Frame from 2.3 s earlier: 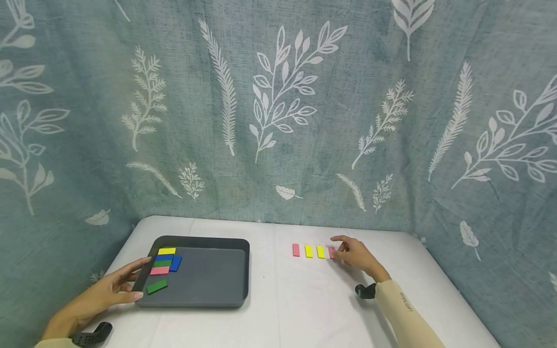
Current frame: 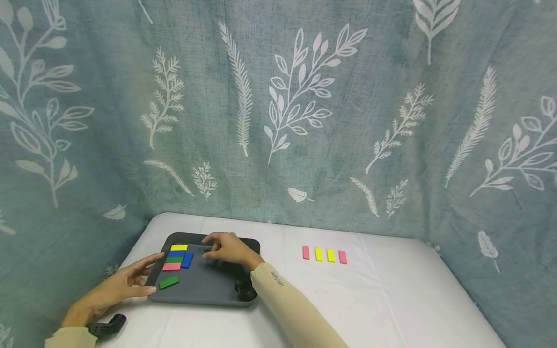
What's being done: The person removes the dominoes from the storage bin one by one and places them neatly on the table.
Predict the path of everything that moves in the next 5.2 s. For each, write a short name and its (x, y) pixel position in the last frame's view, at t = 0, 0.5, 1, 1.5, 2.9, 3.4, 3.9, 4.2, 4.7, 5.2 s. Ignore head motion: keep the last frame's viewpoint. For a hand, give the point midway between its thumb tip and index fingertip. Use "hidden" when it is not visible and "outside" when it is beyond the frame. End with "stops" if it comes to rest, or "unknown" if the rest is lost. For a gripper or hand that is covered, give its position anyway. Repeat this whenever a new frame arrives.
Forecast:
blue domino: (187, 260) (187, 260) (187, 260) (188, 258) (236, 241) (263, 241) (296, 241) (316, 243) (342, 250) (354, 255)
right hand: (212, 247) (202, 256) (199, 257) (200, 255) (245, 240) (271, 239) (302, 239) (322, 242) (346, 248) (358, 253)

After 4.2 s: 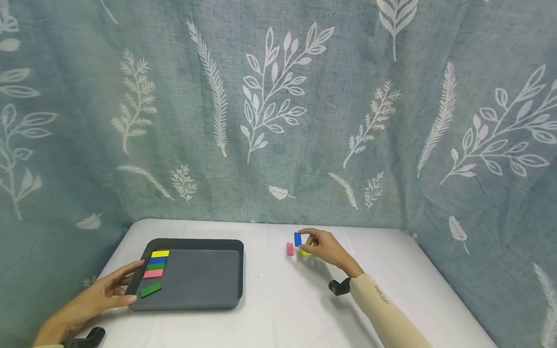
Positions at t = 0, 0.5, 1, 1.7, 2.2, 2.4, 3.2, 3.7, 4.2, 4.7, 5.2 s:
blue domino: (298, 239) (323, 244) (335, 248) stops
right hand: (304, 237) (328, 242) (340, 246) (343, 248) (342, 249) (342, 245) (296, 232) (261, 231) (226, 240) (198, 252) (187, 262)

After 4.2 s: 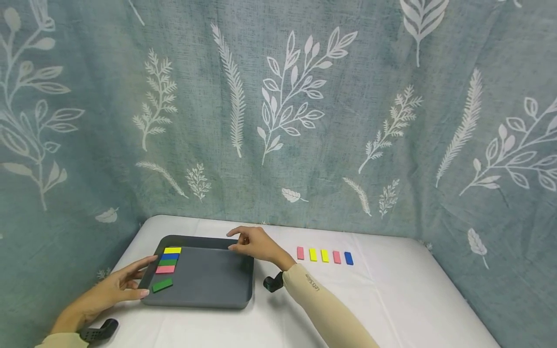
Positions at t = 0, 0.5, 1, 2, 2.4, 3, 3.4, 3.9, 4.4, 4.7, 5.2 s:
green domino: (162, 284) (162, 284) (162, 284) (162, 284) (161, 285) (199, 257) (198, 259) (196, 262) (202, 255) (216, 250) (242, 246)
right hand: (238, 240) (210, 251) (199, 261) (188, 264) (182, 279) (210, 255) (200, 260) (206, 258) (211, 252) (224, 248) (250, 244)

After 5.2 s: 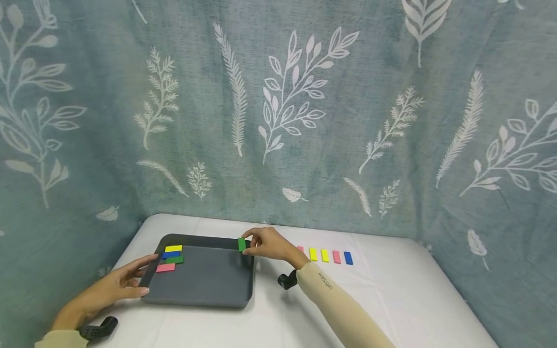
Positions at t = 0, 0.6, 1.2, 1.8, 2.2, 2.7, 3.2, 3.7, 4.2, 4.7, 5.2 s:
green domino: (242, 245) (282, 245) (314, 249) (346, 255) (357, 258) stops
right hand: (250, 243) (289, 243) (320, 247) (350, 253) (362, 255) (364, 256) (363, 255) (353, 241) (316, 234) (276, 233) (232, 238)

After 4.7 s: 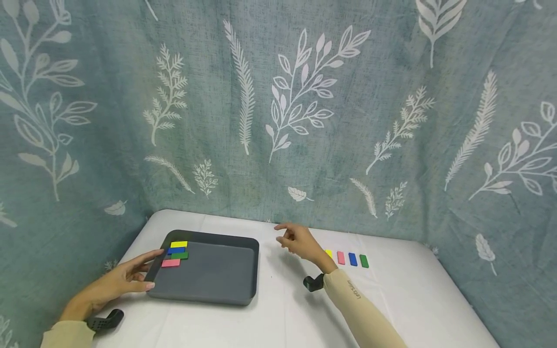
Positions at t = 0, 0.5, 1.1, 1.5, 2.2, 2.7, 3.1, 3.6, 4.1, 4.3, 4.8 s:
yellow domino: (178, 245) (178, 245) (178, 245) (178, 245) (179, 243) (175, 253) (176, 256) (176, 257) (180, 256) (184, 256) (204, 247)
green domino: (179, 256) (179, 256) (179, 256) (179, 256) (178, 257) (171, 268) (169, 272) stops
blue domino: (176, 250) (176, 250) (176, 250) (176, 250) (176, 250) (172, 260) stops
pink domino: (171, 263) (171, 263) (171, 263) (171, 263) (171, 263) (165, 274) (164, 280) stops
right hand: (281, 232) (237, 236) (208, 245) (197, 250) (196, 249) (193, 253) (188, 250) (185, 252) (191, 253) (194, 252) (213, 245)

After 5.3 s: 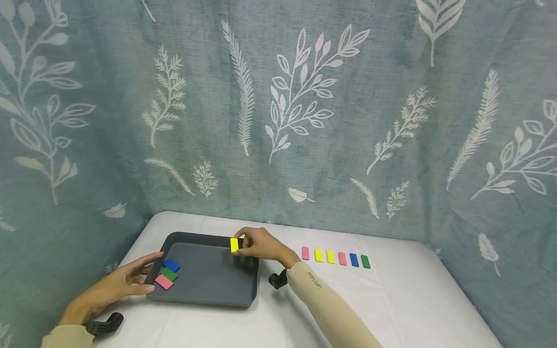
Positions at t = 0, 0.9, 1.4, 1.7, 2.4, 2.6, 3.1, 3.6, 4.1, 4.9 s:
yellow domino: (234, 245) (284, 251) (306, 264) (309, 269) (307, 273) stops
right hand: (242, 244) (291, 250) (312, 262) (315, 267) (313, 270) (312, 269) (299, 256) (269, 248) (231, 249) (201, 249)

